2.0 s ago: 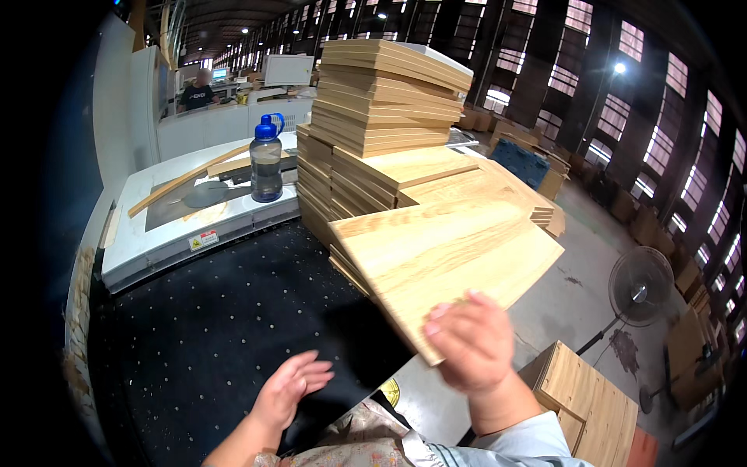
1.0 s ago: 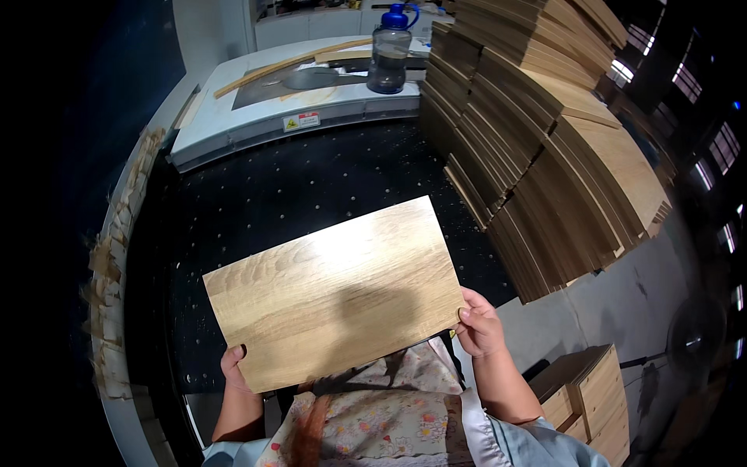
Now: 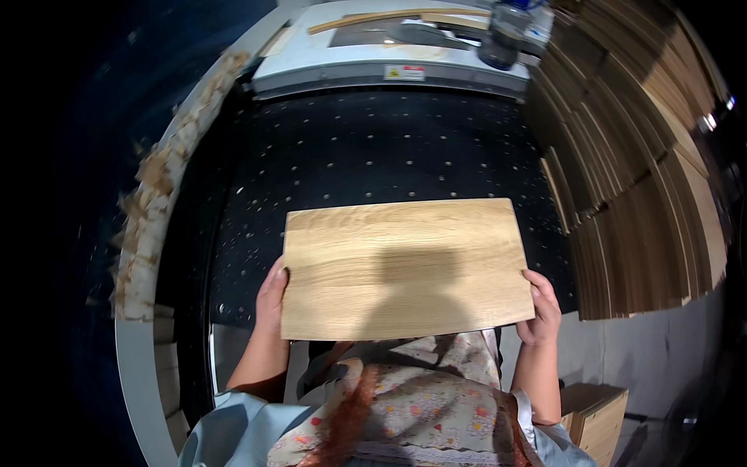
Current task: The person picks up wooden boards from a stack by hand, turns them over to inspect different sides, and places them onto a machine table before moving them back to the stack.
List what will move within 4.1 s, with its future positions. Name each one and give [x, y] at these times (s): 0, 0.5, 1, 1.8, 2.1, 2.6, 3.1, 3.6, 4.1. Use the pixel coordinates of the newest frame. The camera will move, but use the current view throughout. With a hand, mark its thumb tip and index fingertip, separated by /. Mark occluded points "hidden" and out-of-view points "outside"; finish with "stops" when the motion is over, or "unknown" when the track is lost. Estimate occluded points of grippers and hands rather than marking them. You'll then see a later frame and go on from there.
light oak wooden board: [406, 270] [411, 269] [426, 266] [419, 181] [421, 181] [421, 184] [415, 180] [410, 185] [405, 184]
left hand: [281, 266]/[299, 251] [292, 255]/[316, 256] [285, 241]/[323, 248] [324, 207]/[321, 190] [331, 210]/[329, 183] [322, 214]/[319, 184] [318, 213]/[314, 184] [325, 214]/[324, 185] [325, 217]/[325, 190]
right hand: [535, 291]/[527, 273] [548, 291]/[540, 276] [574, 271]/[561, 245] [519, 203]/[514, 202] [519, 206]/[516, 201] [518, 209]/[512, 198] [549, 237]/[547, 226] [480, 150]/[488, 124] [443, 252]/[433, 260]

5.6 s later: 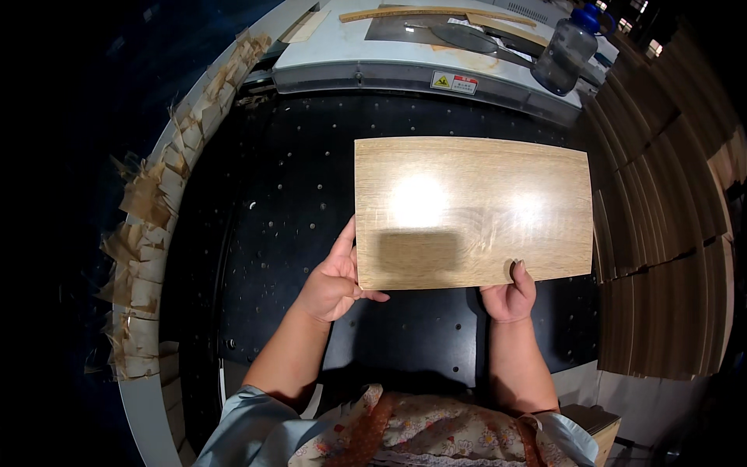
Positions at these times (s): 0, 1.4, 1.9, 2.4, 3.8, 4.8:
light oak wooden board: [473, 212] [456, 226] [454, 229] [450, 231] [477, 216] [411, 162]
light oak board with drilled holes: hidden hidden hidden hidden [436, 135] [418, 299]
left hand: [362, 292]/[364, 215] [361, 293]/[376, 258] [360, 303]/[376, 266] [357, 309]/[377, 273] [387, 170]/[386, 146] [356, 375]/[363, 357]
right hand: [523, 263]/[506, 232] [497, 280]/[486, 241] [493, 284]/[482, 242] [494, 285]/[482, 241] [508, 278]/[484, 246] [442, 172]/[430, 168]

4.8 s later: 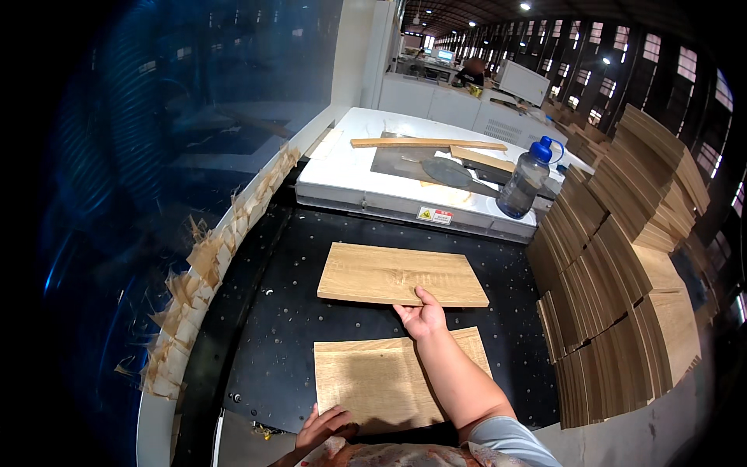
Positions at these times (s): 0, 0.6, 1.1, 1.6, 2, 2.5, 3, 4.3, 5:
light oak wooden board: [400, 277] [403, 277] [396, 276] [352, 245] [326, 233] [324, 231] [325, 231] hidden hidden
light oak board with drilled holes: [399, 381] [411, 374] [416, 378] stops
left hand: [345, 438]/[352, 423] [391, 376]/[404, 350] [439, 320]/[446, 298] [381, 279]/[391, 266] [391, 271]/[375, 248] [383, 262]/[372, 243] [382, 264]/[369, 244] [379, 366]/[380, 337] [383, 368]/[388, 345]
right hand: [422, 285]/[412, 282] [515, 391]/[527, 377] [506, 402]/[520, 387] [511, 401]/[524, 386] [514, 401]/[525, 386] [514, 404]/[525, 389] [512, 403]/[522, 388] [510, 395]/[518, 385] [665, 384]/[680, 376]

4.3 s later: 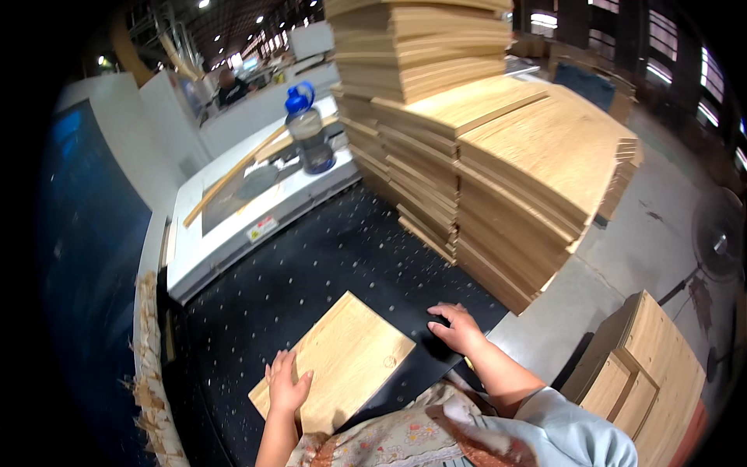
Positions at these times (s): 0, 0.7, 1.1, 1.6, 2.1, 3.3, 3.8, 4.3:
light oak wooden board: [546, 149] [555, 145] [558, 149] [557, 177] [562, 207] [333, 312] [340, 312] [341, 312]
left hand: [310, 377]/[293, 355] [313, 377]/[300, 358] [313, 378]/[300, 360] [309, 378]/[298, 362] [311, 375]/[299, 358] [277, 390]/[292, 362] [275, 385]/[291, 362] [272, 380]/[296, 357]
right hand: [432, 325]/[434, 309] [588, 212]/[606, 187] [615, 198]/[604, 198] [610, 234]/[599, 250] [609, 251]/[599, 220] [365, 359]/[346, 327] [362, 361]/[345, 340] [376, 345]/[361, 333]

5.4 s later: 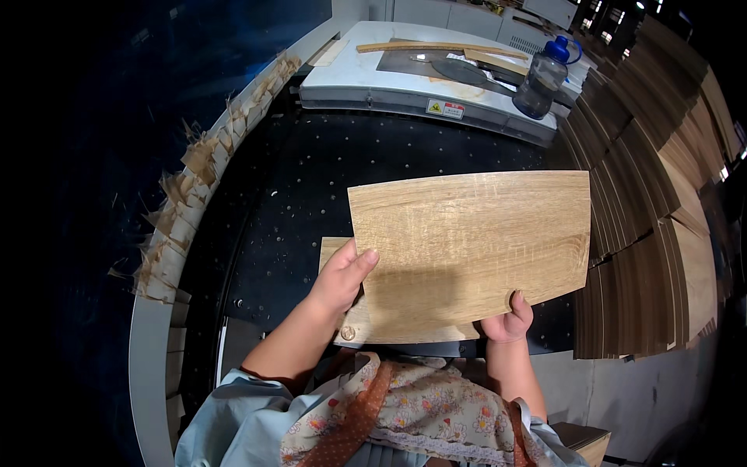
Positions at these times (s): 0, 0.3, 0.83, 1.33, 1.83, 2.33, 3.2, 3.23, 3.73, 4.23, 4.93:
light oak wooden board: [470, 245] [472, 246] [472, 244] [485, 175] [467, 209] [464, 210] [463, 209] [464, 208] [466, 214] [437, 225] [430, 238]
left hand: [372, 252]/[386, 236] [372, 250]/[384, 227] [389, 271]/[413, 264] [357, 237]/[366, 199] [358, 245]/[368, 218] [354, 245]/[365, 219] [369, 202]/[387, 192] [368, 202]/[387, 192] [343, 213]/[366, 207] [322, 222]/[346, 219] [337, 240]/[358, 235]
right hand: [522, 295]/[504, 261] [522, 296]/[504, 261] [524, 289]/[507, 256] [534, 261]/[519, 225] [505, 282]/[500, 251] [502, 283]/[496, 253] [525, 267]/[514, 231] [525, 267]/[514, 231] [486, 269]/[470, 251] [455, 266]/[436, 250] [464, 267]/[445, 257]

